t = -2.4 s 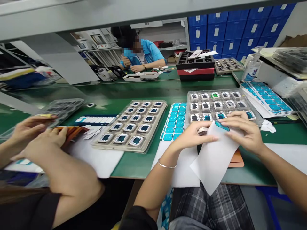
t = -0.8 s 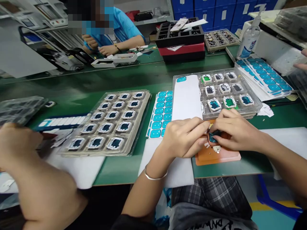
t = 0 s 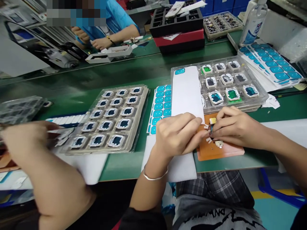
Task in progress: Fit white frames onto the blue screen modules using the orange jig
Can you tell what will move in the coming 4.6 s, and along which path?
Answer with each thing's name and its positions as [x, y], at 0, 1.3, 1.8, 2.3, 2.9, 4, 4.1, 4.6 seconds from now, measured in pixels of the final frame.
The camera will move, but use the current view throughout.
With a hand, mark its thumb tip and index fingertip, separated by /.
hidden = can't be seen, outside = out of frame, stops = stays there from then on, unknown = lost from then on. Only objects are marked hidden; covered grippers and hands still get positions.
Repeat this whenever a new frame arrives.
blue screen film: [212, 132] [213, 134] [215, 134] [217, 134] [216, 135] [215, 132] [216, 132] [230, 127]
white plastic frame: hidden hidden [213, 141] [226, 123] [223, 126] [216, 133] [216, 133] [231, 127]
left hand: [206, 133]/[201, 124] [203, 125]/[209, 122] [219, 130]/[213, 121] [219, 147]/[218, 131] [220, 155]/[222, 133] [215, 142]/[209, 126] [216, 141]/[211, 125] [183, 104]/[175, 90]
right hand: [214, 137]/[211, 140] [219, 139]/[216, 134] [214, 159]/[221, 128] [228, 133]/[226, 123] [228, 133]/[227, 124] [220, 139]/[219, 131] [220, 139]/[218, 129] [238, 139]/[227, 113]

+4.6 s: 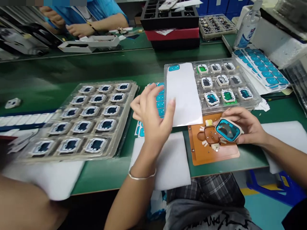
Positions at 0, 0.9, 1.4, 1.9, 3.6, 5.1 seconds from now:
white sticker backing sheet: [183, 94] [172, 106] [164, 121] [173, 160] hidden hidden
blue screen film: [228, 130] [273, 95] [251, 85] [238, 79] stops
white plastic frame: [228, 130] [269, 96] [248, 68] [238, 79] stops
blue screen film: [174, 68] [167, 70] [162, 70] [196, 118] [217, 130] hidden
white plastic frame: hidden hidden hidden [178, 106] [178, 106] [213, 135]
left hand: [178, 105]/[169, 89] [168, 102]/[162, 91] [161, 107]/[168, 92] [168, 153]/[193, 124] [186, 128]/[185, 123] [221, 152]/[218, 146]
right hand: [236, 142]/[225, 116] [282, 99]/[253, 86] [232, 73]/[233, 63] [196, 141]/[190, 113] [221, 127]/[210, 119] [217, 140]/[215, 138]

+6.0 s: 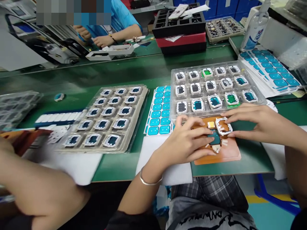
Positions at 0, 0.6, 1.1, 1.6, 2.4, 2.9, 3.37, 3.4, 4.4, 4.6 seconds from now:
blue screen film: [214, 137] [215, 135] [214, 136] [213, 136] [216, 145] [213, 142] [214, 146] [214, 146] [182, 108] [184, 106]
white plastic frame: [224, 126] [214, 135] [214, 136] [214, 136] [217, 146] [212, 142] [213, 147] [213, 146] [182, 108] [184, 106]
left hand: [217, 155]/[214, 142] [215, 149]/[211, 126] [215, 147]/[213, 127] [215, 148]/[211, 129] [220, 164]/[224, 130] [221, 163]/[222, 131] [220, 168]/[224, 138] [221, 168]/[225, 138] [188, 108]/[184, 107] [183, 106]/[179, 101]
right hand: [231, 132]/[223, 125] [221, 141]/[217, 137] [219, 142]/[218, 138] [217, 144]/[218, 140] [226, 165]/[222, 136] [221, 141]/[204, 134] [219, 151]/[203, 137] [219, 151]/[203, 139] [232, 142]/[227, 136] [233, 139]/[231, 138]

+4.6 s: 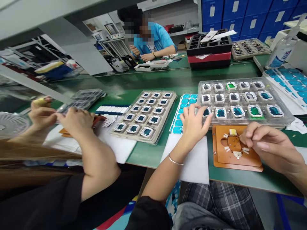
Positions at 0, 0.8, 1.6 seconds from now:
left hand: [207, 111]/[203, 107] [192, 117]/[186, 116] [191, 118]/[186, 114]
right hand: [257, 143]/[255, 142] [255, 146]/[254, 148] outside

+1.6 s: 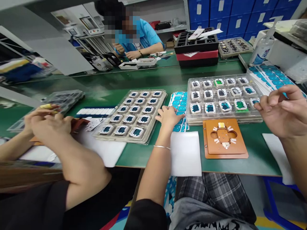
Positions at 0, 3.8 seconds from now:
left hand: [182, 116]/[177, 112] [227, 144]/[226, 141]
right hand: [281, 106]/[283, 91] outside

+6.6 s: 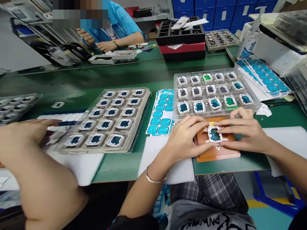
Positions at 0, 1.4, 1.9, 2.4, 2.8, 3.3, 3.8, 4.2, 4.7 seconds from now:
blue screen film: [215, 135] [254, 111] [255, 108] outside [270, 74] [224, 87] stops
white plastic frame: [215, 135] [255, 113] [256, 111] outside [226, 86] [224, 87] stops
blue screen film: hidden hidden hidden hidden [167, 121] [183, 110] [215, 135] stops
white plastic frame: [231, 75] [231, 75] [231, 75] [231, 75] [233, 74] [235, 73] [226, 122] [226, 131] [226, 131]
left hand: [217, 144]/[211, 125] [169, 123]/[160, 119] [169, 123]/[164, 120] [174, 127]/[164, 120] [168, 126]/[165, 120] [177, 115]/[183, 115] [220, 149]/[217, 138] [220, 154]/[216, 140] [218, 149]/[214, 140]
right hand: [219, 141]/[217, 133] [272, 119]/[244, 101] [265, 110]/[237, 104] outside [226, 84]/[222, 79] [232, 76]/[229, 75] [233, 124]/[232, 119] [227, 126]/[235, 126] [231, 139]/[225, 132]

